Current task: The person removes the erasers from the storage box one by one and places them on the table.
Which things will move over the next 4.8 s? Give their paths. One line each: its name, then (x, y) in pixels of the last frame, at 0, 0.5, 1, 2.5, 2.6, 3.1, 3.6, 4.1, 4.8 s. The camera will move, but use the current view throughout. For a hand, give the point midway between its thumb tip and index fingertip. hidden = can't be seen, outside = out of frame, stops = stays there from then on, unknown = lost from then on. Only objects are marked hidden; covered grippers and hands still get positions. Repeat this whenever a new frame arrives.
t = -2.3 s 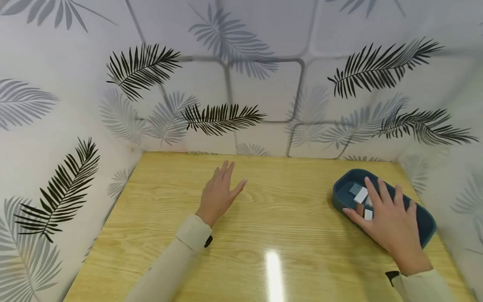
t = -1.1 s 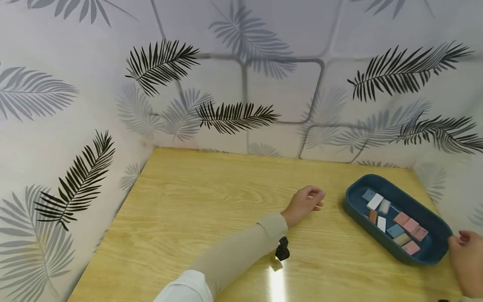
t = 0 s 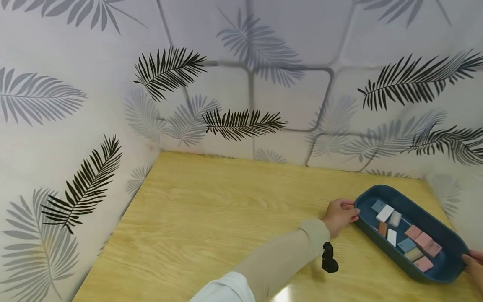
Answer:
dark blue storage box: (410, 233) (407, 233) (384, 224) (317, 212) (314, 212) (295, 210) stops
white eraser: (392, 237) (389, 237) (371, 230) (313, 223) (309, 223) (291, 221) stops
orange and green eraser: (383, 229) (380, 229) (362, 225) (303, 222) (300, 221) (283, 221) stops
grey-white eraser: (395, 219) (392, 218) (371, 210) (305, 202) (301, 202) (284, 201) stops
pink printed eraser: (433, 248) (430, 247) (408, 234) (338, 209) (334, 208) (316, 206) stops
left hand: (349, 202) (347, 204) (330, 204) (276, 214) (273, 214) (257, 214) (255, 214) (248, 199) (254, 186)
right hand: (448, 243) (443, 244) (424, 228) (351, 197) (347, 195) (329, 192) (327, 192) (325, 191) (292, 210)

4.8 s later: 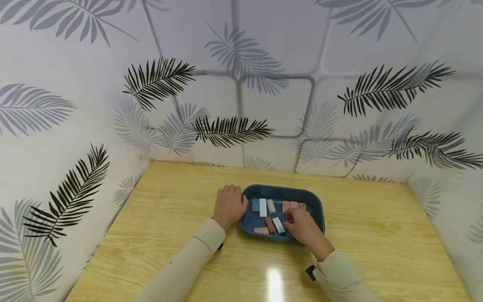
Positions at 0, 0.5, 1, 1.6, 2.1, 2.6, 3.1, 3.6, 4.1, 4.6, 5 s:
white eraser: (278, 225) (276, 222) (277, 220) (294, 211) (336, 218) (365, 232) (367, 248) (365, 252) stops
right hand: (281, 214) (277, 218) (276, 217) (291, 207) (330, 214) (357, 228) (359, 240) (358, 244) (357, 240) (327, 222) (293, 218)

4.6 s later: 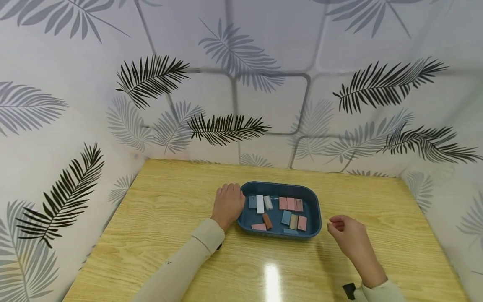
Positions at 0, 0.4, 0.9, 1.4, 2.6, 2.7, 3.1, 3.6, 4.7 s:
orange and green eraser: (267, 221) (267, 221) (267, 221) (266, 220) (284, 207) (288, 208) (311, 212) (346, 225) (370, 245)
right hand: (323, 217) (289, 214) (268, 217) (264, 216) (280, 205) (283, 205) (307, 209) (340, 222) (362, 239)

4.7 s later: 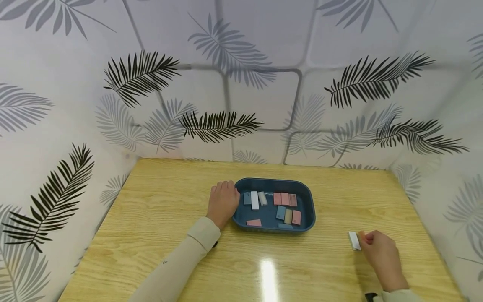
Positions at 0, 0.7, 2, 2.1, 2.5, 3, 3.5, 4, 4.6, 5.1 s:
grey-white eraser: (263, 198) (263, 198) (263, 198) (263, 198) (263, 198) (263, 198) (263, 198) (262, 196) (264, 198) (283, 197)
right hand: (355, 231) (355, 233) (344, 224) (337, 219) (302, 208) (273, 204) (265, 199) (262, 196) (265, 197) (284, 195)

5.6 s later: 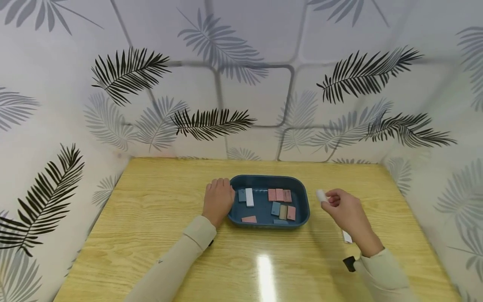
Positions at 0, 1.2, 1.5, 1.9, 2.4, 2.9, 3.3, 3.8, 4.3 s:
grey-white eraser: (322, 196) (363, 231) (361, 231) stops
right hand: (318, 195) (357, 226) (354, 227) (353, 227) (352, 227) (338, 211) (305, 202) (284, 205) (284, 196)

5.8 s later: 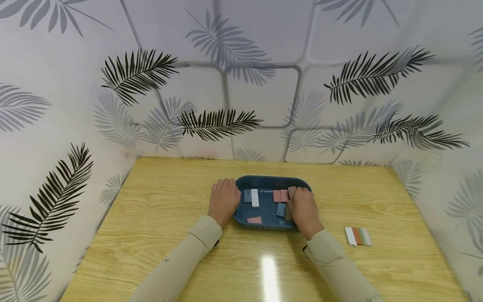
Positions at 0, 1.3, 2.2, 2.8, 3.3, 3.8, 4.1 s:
pink printed eraser: (292, 193) (345, 227) (341, 235) stops
right hand: (290, 194) (339, 224) (336, 233) (335, 233) (310, 211) (288, 199) (285, 200)

